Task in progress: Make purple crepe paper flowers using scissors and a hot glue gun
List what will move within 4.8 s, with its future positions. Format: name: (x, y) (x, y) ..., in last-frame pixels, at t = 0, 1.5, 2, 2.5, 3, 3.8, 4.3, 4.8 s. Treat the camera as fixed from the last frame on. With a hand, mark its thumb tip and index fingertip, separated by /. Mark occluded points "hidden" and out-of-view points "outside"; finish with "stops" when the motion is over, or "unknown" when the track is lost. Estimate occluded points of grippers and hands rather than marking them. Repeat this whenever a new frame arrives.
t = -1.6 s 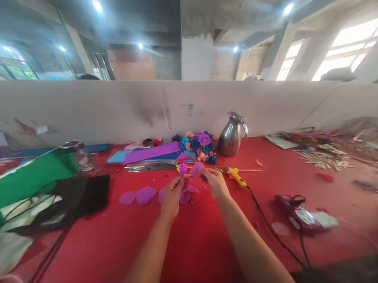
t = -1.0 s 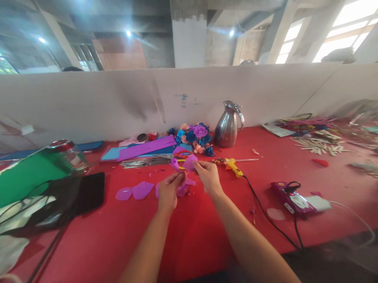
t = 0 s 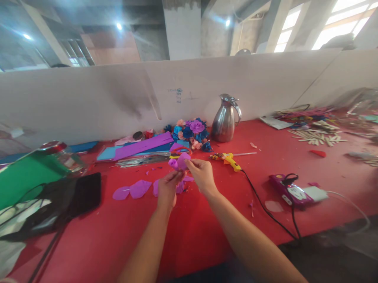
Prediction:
right hand: (187, 160)/(182, 166) (186, 171)/(177, 167) (178, 173)/(175, 169) (176, 175)/(175, 170) (175, 174)/(176, 171) (174, 175)/(175, 172) (174, 174)/(176, 167) (176, 171)/(176, 170)

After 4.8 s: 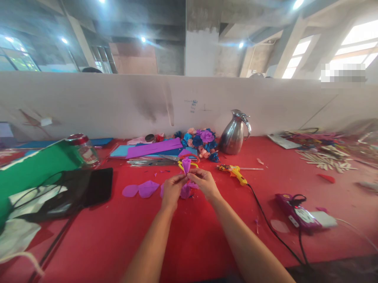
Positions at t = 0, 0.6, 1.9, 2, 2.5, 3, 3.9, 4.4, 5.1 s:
yellow hot glue gun: (235, 171) (235, 171) (231, 163) (229, 161) (218, 170) (208, 174) (208, 175) (209, 174) (235, 169)
left hand: (191, 178)/(190, 174) (187, 175)/(187, 175) (183, 174)/(181, 176) (183, 174)/(181, 176) (184, 176)/(181, 179) (184, 176)/(181, 180) (186, 177)/(183, 180) (187, 177)/(184, 180) (186, 174)/(185, 173)
right hand: (188, 175)/(187, 174) (189, 174)/(188, 175) (232, 174)/(230, 172) (229, 172)/(228, 169) (212, 181)/(212, 174) (204, 182)/(206, 187) (203, 183)/(206, 186) (204, 181)/(206, 185) (227, 168)/(227, 167)

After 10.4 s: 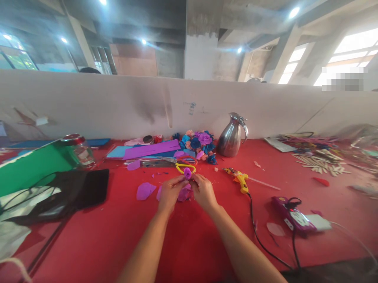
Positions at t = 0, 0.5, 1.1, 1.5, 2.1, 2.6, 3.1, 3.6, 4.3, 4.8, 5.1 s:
purple crepe paper flower bud: (187, 173) (184, 172) (185, 176) (188, 169) (191, 171) (191, 172) (194, 176) (194, 176) (193, 175) (194, 178) (196, 180)
left hand: (189, 182)/(189, 176) (191, 182)/(190, 176) (188, 181)/(188, 177) (190, 181)/(189, 177) (190, 180)/(190, 178) (192, 181)/(193, 181) (192, 181)/(192, 182) (190, 181)/(191, 181) (192, 184)/(190, 186) stops
right hand: (191, 181)/(186, 182) (191, 182)/(186, 180) (190, 182)/(186, 183) (189, 181)/(187, 182) (192, 177)/(191, 177) (196, 174)/(194, 174) (199, 172)/(195, 173) (200, 172)/(199, 176) stops

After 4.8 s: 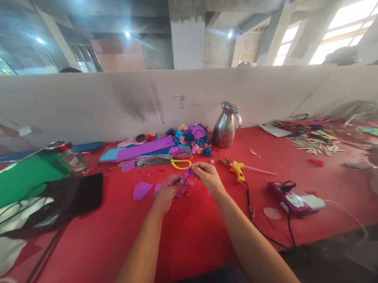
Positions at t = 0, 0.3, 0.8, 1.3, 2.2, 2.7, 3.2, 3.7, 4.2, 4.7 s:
purple crepe paper flower bud: (188, 174) (189, 175) (185, 172) (180, 171) (179, 174) (178, 176) (177, 174) (178, 177) (176, 180) (178, 173)
left hand: (187, 180)/(186, 183) (187, 182)/(185, 184) (183, 180)/(183, 181) (183, 178)/(185, 173) (171, 172)/(173, 175) (174, 174)/(176, 175) (172, 173)/(173, 173) (171, 173)/(173, 174) (173, 174)/(172, 173) (170, 171)/(167, 171)
right hand: (192, 168)/(191, 171) (193, 169)/(191, 171) (191, 169)/(187, 166) (183, 178)/(181, 173) (183, 178)/(182, 176) (183, 179)/(181, 179) (182, 181)/(181, 179) (181, 183)/(180, 180) (179, 184)/(178, 183) (180, 181)/(181, 180)

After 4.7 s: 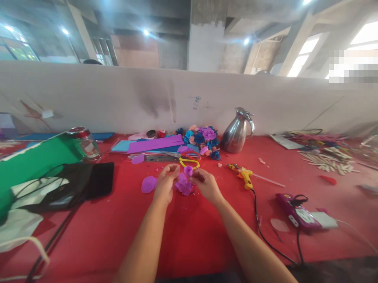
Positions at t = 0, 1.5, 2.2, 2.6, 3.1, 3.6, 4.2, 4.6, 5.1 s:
left hand: (182, 168)/(179, 167) (187, 173)/(187, 175) (189, 174)/(189, 170) (189, 170)/(188, 172) (191, 174)/(185, 167) (186, 169)/(187, 172) (185, 168)/(187, 171) (186, 169)/(186, 173) (179, 165)/(183, 167)

